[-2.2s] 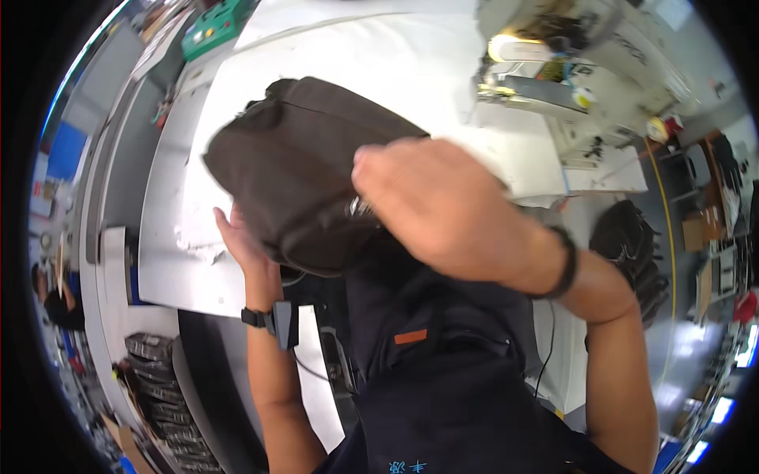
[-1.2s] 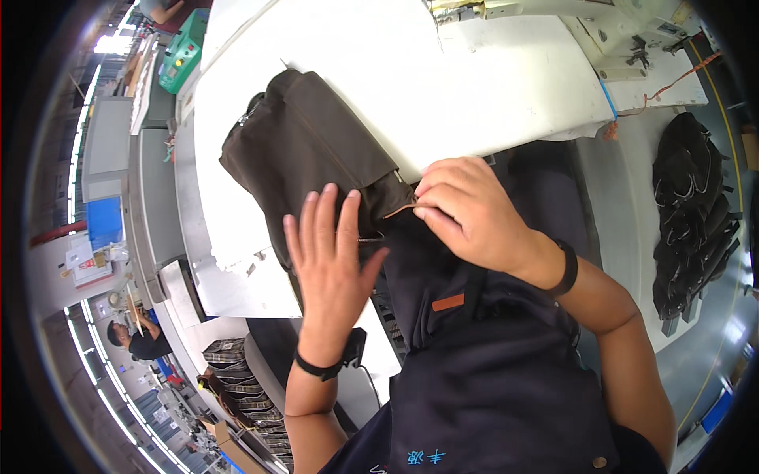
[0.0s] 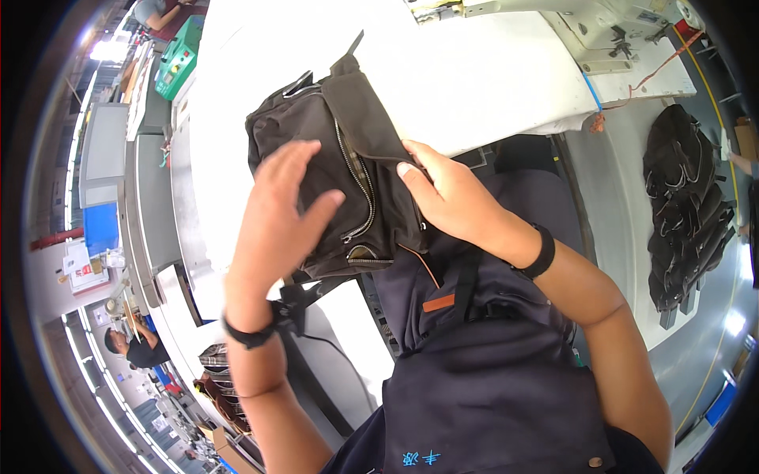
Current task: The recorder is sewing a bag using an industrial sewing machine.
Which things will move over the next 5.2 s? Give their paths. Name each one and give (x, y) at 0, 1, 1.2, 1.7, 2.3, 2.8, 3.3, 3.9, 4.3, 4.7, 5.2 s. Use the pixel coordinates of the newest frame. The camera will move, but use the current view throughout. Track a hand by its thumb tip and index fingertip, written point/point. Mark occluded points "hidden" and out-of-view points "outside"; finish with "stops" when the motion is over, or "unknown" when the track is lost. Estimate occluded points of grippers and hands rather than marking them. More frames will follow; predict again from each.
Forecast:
dark brown zippered bag: (338, 172) (353, 159) (342, 167) (301, 188) (297, 323) (420, 269) (426, 244) (417, 228) (415, 222) stops
left hand: (330, 196)/(310, 147) (403, 249)/(410, 222) (400, 246)/(397, 203) (299, 268)/(258, 253) (169, 359)/(151, 273) (326, 248)/(344, 213) (339, 235)/(355, 241) (325, 241)/(344, 231) (347, 248)/(341, 228) (346, 248)/(348, 230) (343, 247)/(351, 228)
right hand: (401, 170)/(407, 140) (460, 157)/(454, 127) (443, 177)/(426, 155) (404, 258)/(386, 227) (415, 373)/(382, 356) (447, 288)/(441, 269) (425, 284)/(411, 274) (386, 242)/(365, 247) (380, 240)/(366, 250) (381, 237)/(371, 250) (379, 240)/(374, 255)

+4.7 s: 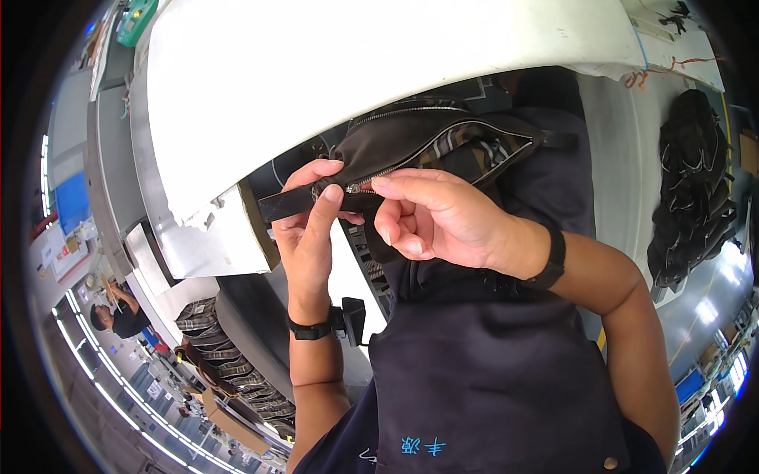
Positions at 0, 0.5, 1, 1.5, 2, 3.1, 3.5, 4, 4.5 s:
dark brown zippered bag: (427, 150) (426, 148) (442, 154) (444, 152) (446, 155) (444, 156) (435, 160) (411, 212) (256, 78)
left hand: (331, 189)/(334, 164) (327, 187)/(337, 161) (329, 191)/(341, 167) (334, 196)/(343, 167) (348, 195)/(359, 161) (352, 184)/(367, 156) (357, 181)/(365, 155) (277, 192)/(300, 165) unknown
right hand: (381, 175)/(366, 192) (377, 178)/(369, 198) (363, 190)/(370, 205) (357, 186)/(368, 209) (368, 189)/(381, 210) (385, 205)/(389, 208) (406, 208)/(405, 170) (372, 245)/(333, 190) (67, 107)/(97, 86)

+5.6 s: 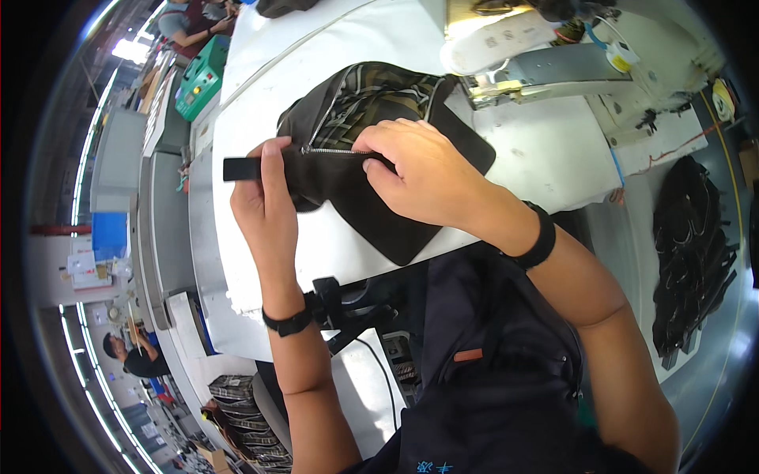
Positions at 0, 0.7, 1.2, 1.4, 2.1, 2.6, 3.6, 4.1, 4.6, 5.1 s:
dark brown zippered bag: (374, 154) (468, 148) (485, 150) (496, 147) (512, 148) (504, 146) (509, 143) (509, 150) (524, 152) (527, 147)
left hand: (269, 144)/(286, 145) (371, 87)/(385, 87) (419, 82)/(424, 69) (425, 78)/(424, 63) (447, 82)/(449, 78) (444, 125)/(438, 83) (445, 87)/(439, 83) (451, 96)/(441, 89) stops
right hand: (371, 163)/(363, 152) (468, 128)/(473, 126) (488, 110)/(495, 115) (504, 102)/(508, 107) (516, 98)/(525, 107) (510, 106)/(519, 119) (520, 100)/(533, 110) (516, 113)/(526, 114) (493, 95)/(492, 84) (491, 85)/(494, 85)

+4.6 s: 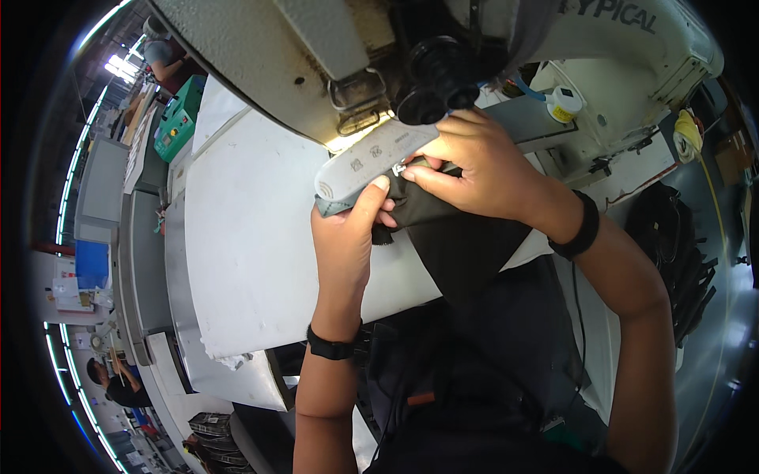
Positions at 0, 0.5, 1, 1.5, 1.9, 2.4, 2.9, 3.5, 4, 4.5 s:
left hand: (381, 178)/(372, 169) (378, 176)/(375, 165) (383, 187)/(375, 169) (377, 182)/(367, 164) (376, 183)/(365, 165) (380, 190)/(362, 171) (377, 186)/(362, 167) (380, 179)/(367, 161) (383, 171)/(366, 152) (387, 169)/(371, 147)
right hand: (417, 172)/(416, 160) (414, 161)/(418, 160) (417, 164)/(422, 161) (418, 160)/(415, 158) (418, 159)/(414, 161) (407, 166)/(409, 165) (405, 163)/(407, 163) (408, 158)/(412, 158) (414, 152)/(412, 148) (412, 151)/(412, 147)

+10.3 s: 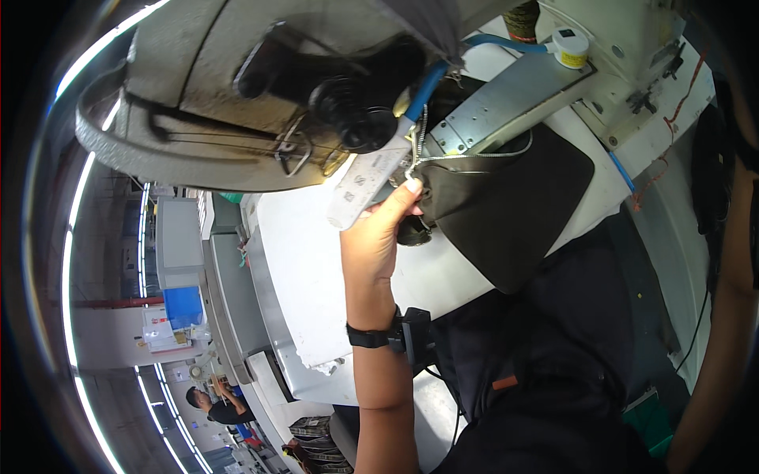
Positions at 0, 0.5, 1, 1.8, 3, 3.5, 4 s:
dark brown zippered bag: (492, 190) (491, 193) (490, 188) (485, 205) (489, 202) stops
left hand: (413, 181)/(393, 165) (418, 179)/(399, 159) (413, 176)/(401, 160) (408, 173)/(406, 161) (426, 173)/(400, 158) (433, 167)/(402, 153) (433, 168)/(400, 155)

